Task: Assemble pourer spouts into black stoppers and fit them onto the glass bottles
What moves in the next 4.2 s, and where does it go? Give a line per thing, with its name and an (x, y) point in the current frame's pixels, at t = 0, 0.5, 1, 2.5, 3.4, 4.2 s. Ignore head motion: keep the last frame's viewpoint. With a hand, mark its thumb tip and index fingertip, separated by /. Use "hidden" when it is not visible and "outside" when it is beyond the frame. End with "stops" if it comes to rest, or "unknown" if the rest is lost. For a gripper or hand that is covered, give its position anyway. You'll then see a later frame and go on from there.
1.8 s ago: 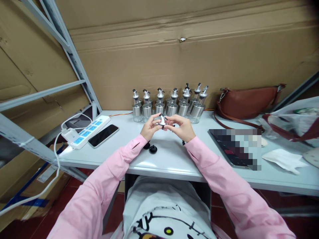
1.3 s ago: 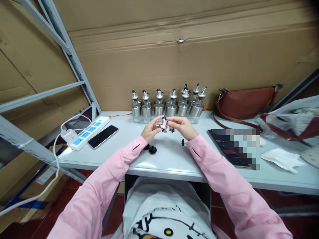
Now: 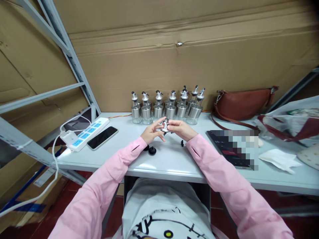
silver pourer spout with black stopper: (165, 126) (166, 129) (178, 109) (181, 54) (180, 119) (174, 114)
glass bottle with steel sleeve: hidden hidden hidden (173, 77) (168, 134) (167, 137)
left hand: (166, 133)/(165, 116) (167, 135)/(167, 122) (165, 129)/(164, 121) (166, 136)/(167, 134) (170, 148)/(167, 131) (170, 149)/(167, 132)
right hand: (167, 128)/(164, 126) (166, 126)/(164, 127) (175, 98)/(177, 105) (178, 62)/(179, 59) (171, 121)/(171, 122) (177, 99)/(175, 110)

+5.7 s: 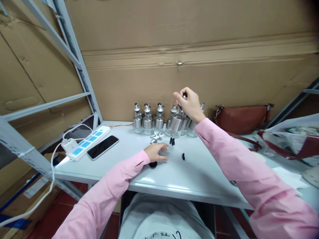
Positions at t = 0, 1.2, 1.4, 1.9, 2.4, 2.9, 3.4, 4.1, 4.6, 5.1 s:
glass bottle with steel sleeve: (174, 124) (171, 117) stops
silver pourer spout: hidden hidden (152, 140) (154, 140) (166, 151) (165, 143) (166, 146) (167, 145) stops
small black spout cap: (183, 155) (183, 155) (183, 155) (183, 155) (183, 155) (183, 155) (183, 155) (173, 140) (171, 137) (171, 138)
left hand: (168, 161)/(169, 146) (152, 133)/(154, 132) (153, 142)/(151, 140) (153, 142)/(153, 141) (160, 149)/(163, 150) (168, 154)/(161, 146) (166, 153)/(162, 150) (165, 152)/(162, 149) (166, 151)/(162, 146) (164, 150)/(162, 145)
right hand: (174, 93)/(181, 98) (164, 112)/(163, 113) (165, 127)/(165, 129) (172, 131)/(172, 132) (169, 151)/(164, 148) (168, 149)/(168, 144) (183, 151)/(180, 150) (174, 144)/(173, 142) (172, 135)/(171, 136) (171, 136)/(171, 138)

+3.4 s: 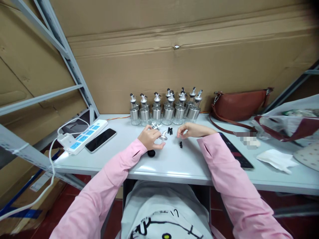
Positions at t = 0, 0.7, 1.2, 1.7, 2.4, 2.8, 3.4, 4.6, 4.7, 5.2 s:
silver pourer spout: (163, 136) (164, 135) (164, 134) (163, 133) (163, 133) (164, 133) (164, 134) (163, 128) (165, 124) (166, 122)
small black spout cap: (181, 143) (170, 129) (168, 126) (167, 128) (166, 128) (167, 128) (167, 129) (166, 122) (168, 119) (169, 118)
left hand: (163, 143)/(159, 140) (163, 142)/(160, 139) (163, 141)/(160, 136) (162, 140)/(159, 135) (161, 139)/(160, 134) (162, 140)/(161, 133) (163, 142)/(161, 135) (161, 146)/(157, 138) (158, 151)/(155, 144) (155, 151)/(156, 146)
right hand: (180, 140)/(178, 139) (171, 133)/(170, 131) (169, 124)/(168, 126) (168, 126)/(167, 127) (168, 127)/(162, 127) (168, 128)/(162, 128) (168, 129)/(163, 130) (165, 133)/(163, 129) (166, 130)/(164, 127) (168, 127)/(165, 123)

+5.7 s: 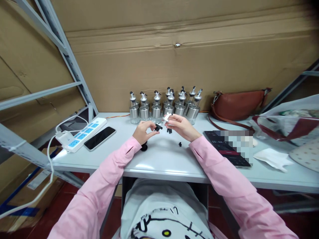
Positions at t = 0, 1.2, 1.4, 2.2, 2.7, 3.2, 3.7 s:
silver pourer spout: (166, 118) (162, 120) (162, 120) (157, 120) stops
left hand: (161, 133)/(155, 130) (163, 132)/(156, 131) (162, 132)/(156, 124) stops
right hand: (168, 122)/(165, 118) (165, 122)/(164, 123) (164, 122)/(165, 124) (158, 133)/(156, 121) (158, 132)/(159, 122) stops

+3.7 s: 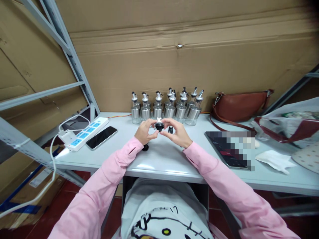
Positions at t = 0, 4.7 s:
left hand: (156, 130)/(158, 124) (162, 123)/(165, 111)

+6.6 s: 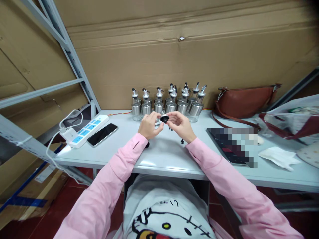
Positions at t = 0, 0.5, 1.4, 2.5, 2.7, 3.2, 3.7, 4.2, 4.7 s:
left hand: (162, 124)/(162, 118) (161, 127)/(158, 126) (162, 125)/(158, 126) (164, 116)/(161, 122) (167, 122)/(163, 123) (165, 121)/(162, 122) (167, 121)/(163, 122) (163, 119)/(161, 117) (165, 121)/(162, 116)
right hand: (166, 122)/(167, 116) (166, 127)/(163, 119) (165, 124)/(163, 118) (167, 121)/(165, 117) (169, 120)/(168, 119) (169, 122)/(170, 121) (169, 122)/(172, 122) (169, 118)/(172, 119) (167, 121)/(167, 120)

